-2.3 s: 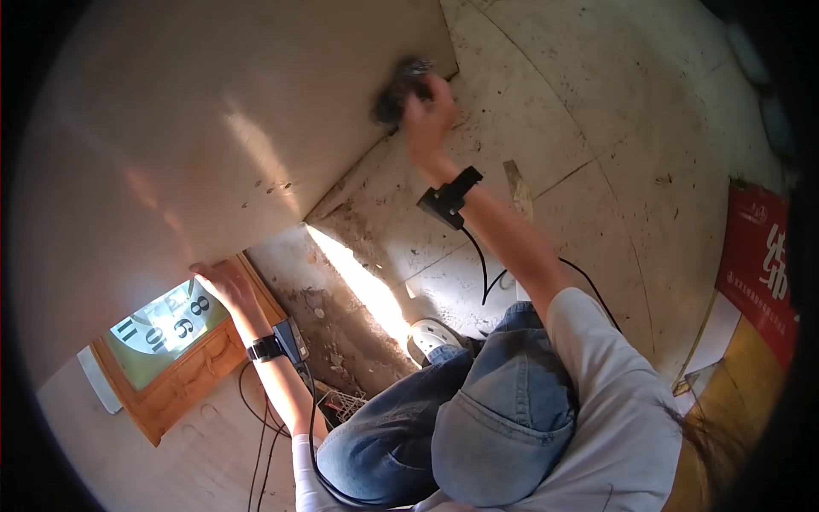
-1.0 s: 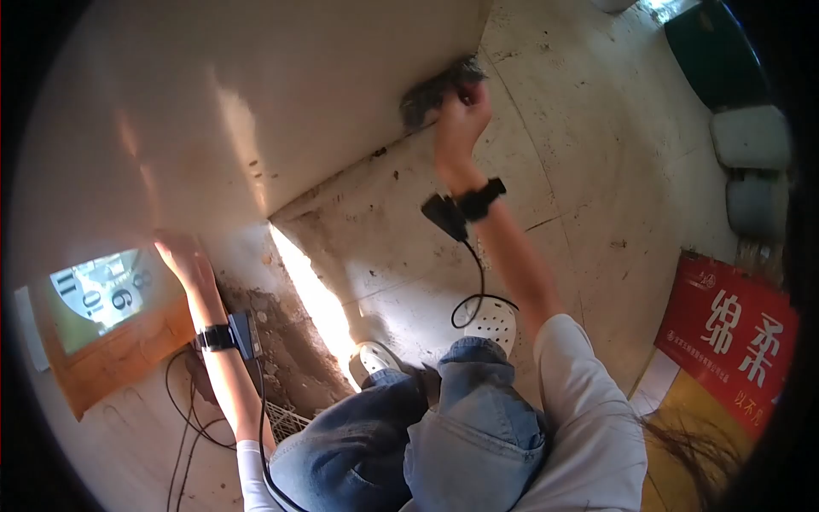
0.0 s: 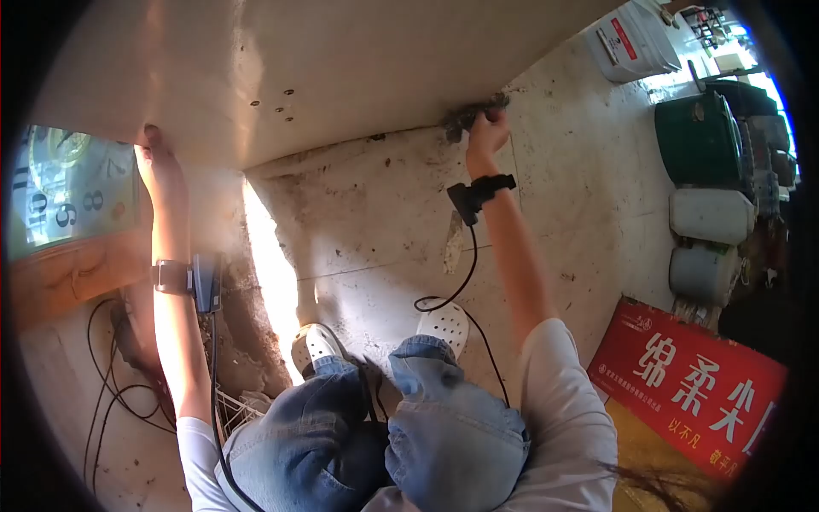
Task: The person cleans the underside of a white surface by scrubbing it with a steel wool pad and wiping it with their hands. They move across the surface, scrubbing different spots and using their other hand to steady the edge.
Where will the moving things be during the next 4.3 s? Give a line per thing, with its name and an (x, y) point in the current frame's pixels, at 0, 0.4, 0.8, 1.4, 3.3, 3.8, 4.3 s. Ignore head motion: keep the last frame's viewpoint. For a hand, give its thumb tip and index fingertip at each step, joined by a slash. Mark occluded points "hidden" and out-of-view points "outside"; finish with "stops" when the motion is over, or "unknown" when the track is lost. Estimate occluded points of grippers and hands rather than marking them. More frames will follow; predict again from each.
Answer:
steel wool pad: (473, 118) (484, 110) (480, 106) (471, 113) (197, 177) (214, 174) (301, 137)
left hand: (150, 126)/(150, 112) (148, 128)/(151, 113) (148, 129)/(150, 115) (148, 127)/(152, 116) (193, 165)/(204, 168) (211, 149)/(222, 151) (296, 121)/(310, 121)

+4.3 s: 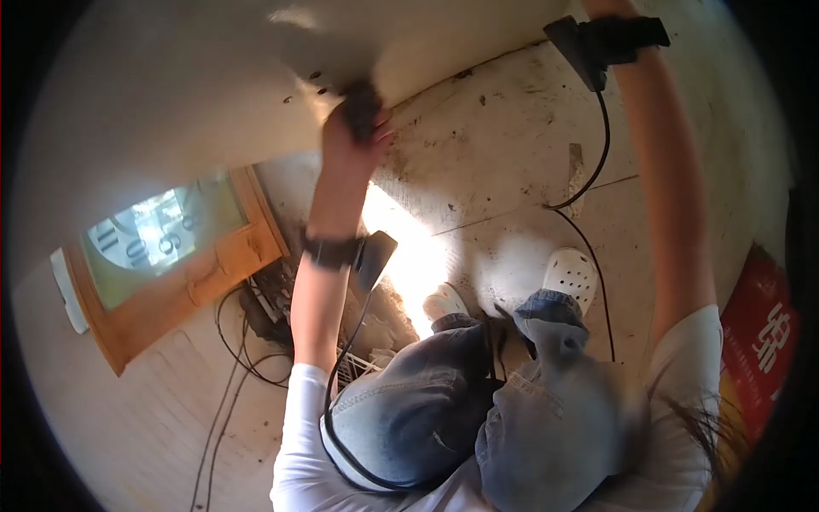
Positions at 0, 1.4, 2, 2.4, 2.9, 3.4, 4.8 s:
steel wool pad: (361, 109) (338, 104) (374, 112) (373, 97) (412, 81) (439, 82) (447, 70)
left hand: (349, 95)/(365, 89) (328, 93)/(347, 86) (365, 107)/(375, 96) (370, 90)/(380, 77) (404, 76)/(421, 67) (428, 77)/(443, 67) (430, 61)/(444, 53)

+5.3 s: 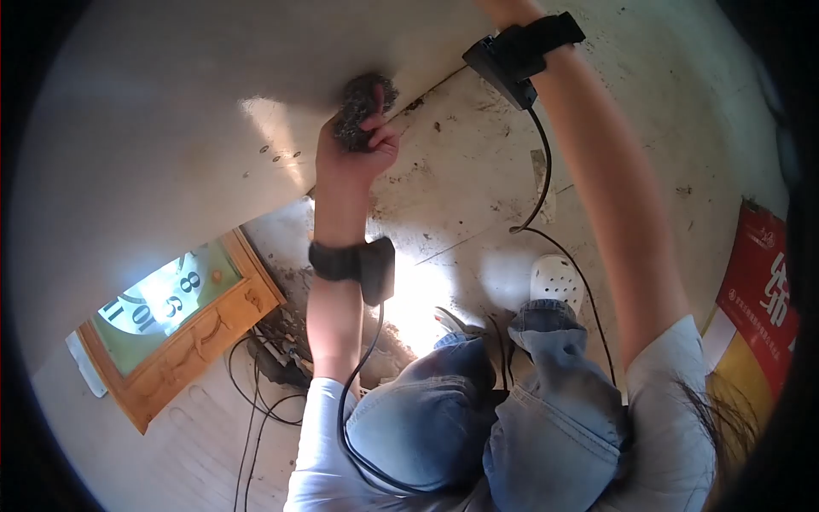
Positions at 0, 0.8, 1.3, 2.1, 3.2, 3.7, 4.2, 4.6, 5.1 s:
steel wool pad: (362, 110) (337, 168) (347, 142) (255, 207) (199, 255) (215, 253) (212, 251) (173, 277) (185, 273)
left hand: (359, 110)/(373, 94) (329, 165)/(334, 151) (331, 141)/(346, 127) (236, 206)/(242, 199) (180, 253)/(184, 244) (189, 251)/(192, 247) (193, 250)/(193, 248) (152, 274)/(151, 277) (174, 258)/(164, 262)

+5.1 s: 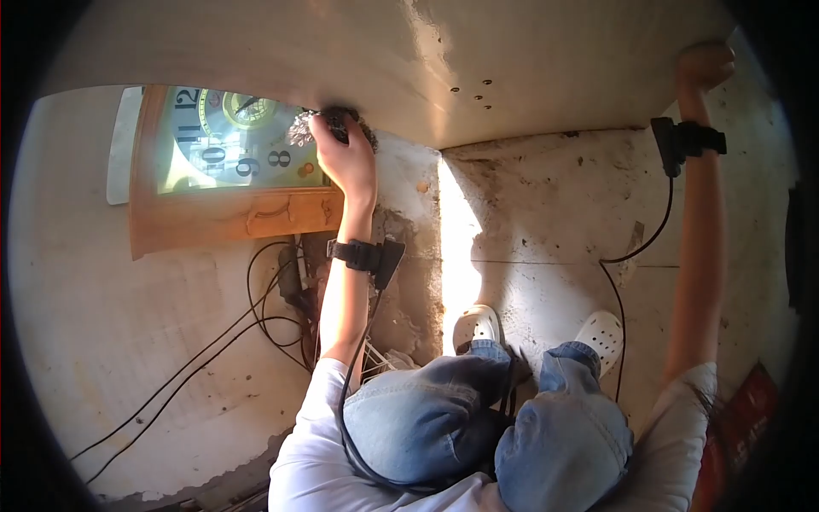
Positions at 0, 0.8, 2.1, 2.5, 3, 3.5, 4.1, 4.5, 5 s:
steel wool pad: (335, 128) (223, 97) (277, 115) (153, 103) (111, 101) (199, 97) (194, 98) (298, 116) (217, 98)
left hand: (336, 108)/(321, 105) (228, 83)/(218, 92) (300, 111)/(283, 108) (165, 80)/(162, 94) (130, 72)/(128, 94) (202, 76)/(195, 83) (187, 75)/(189, 83) (313, 96)/(295, 98) (228, 74)/(217, 73)
right hand: (700, 33)/(707, 40) (692, 39)/(708, 43) (698, 26)/(695, 28) (694, 34)/(702, 43) (693, 37)/(699, 41) (696, 35)/(702, 42) (697, 39)/(707, 45) (694, 35)/(703, 41) (695, 35)/(701, 41)

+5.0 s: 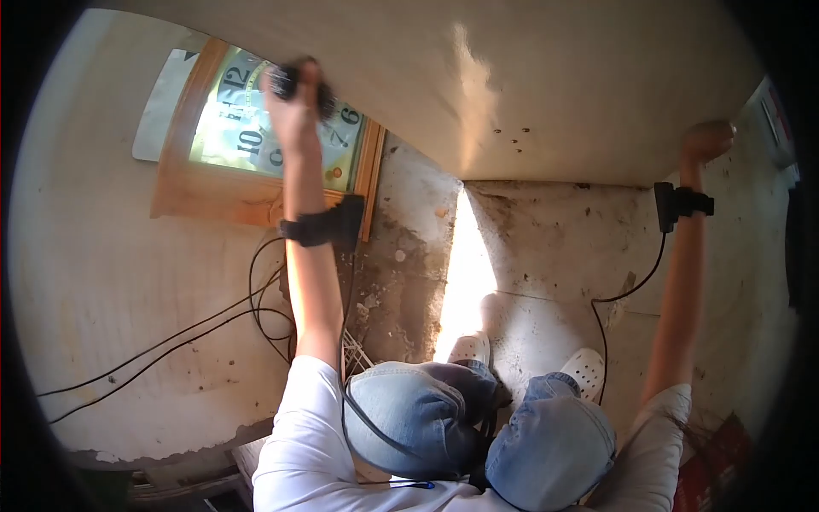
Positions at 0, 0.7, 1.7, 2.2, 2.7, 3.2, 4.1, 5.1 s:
steel wool pad: (298, 86) (364, 126) (360, 124) (419, 161) (454, 178) (471, 157) (527, 188) (535, 185)
left hand: (317, 67)/(302, 62) (387, 116)/(369, 98) (375, 107)/(357, 95) (421, 152)/(421, 143) (455, 169)/(459, 167) (468, 151)/(479, 146) (525, 176)/(523, 180) (535, 177)/(530, 176)

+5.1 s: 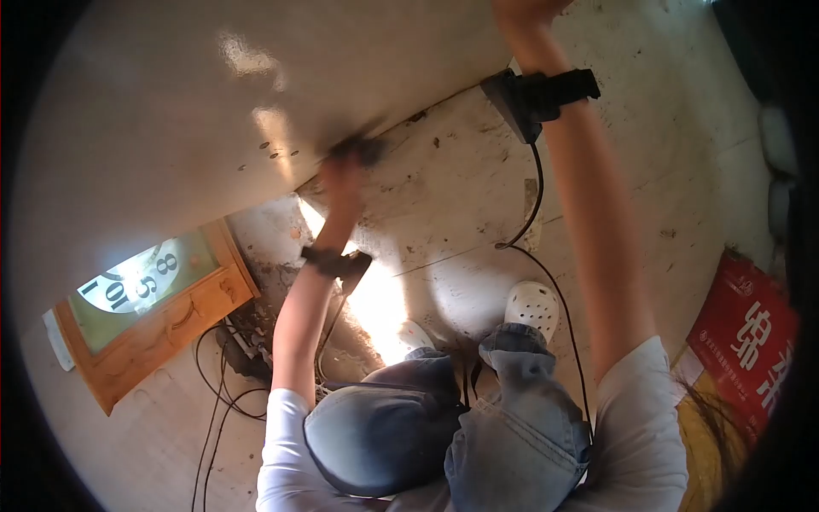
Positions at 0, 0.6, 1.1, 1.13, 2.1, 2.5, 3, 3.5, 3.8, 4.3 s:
steel wool pad: (360, 152) (352, 154) (458, 97) (464, 89) (445, 123) (428, 148) (450, 103) (508, 76) (512, 78) (478, 76)
left hand: (353, 145)/(350, 145) (347, 150)/(346, 146) (453, 92)/(455, 93) (458, 87)/(461, 88) (439, 110)/(438, 121) (412, 138)/(435, 152) (236, 120)/(183, 78) (243, 110)/(187, 83) (244, 112)/(189, 83) unknown

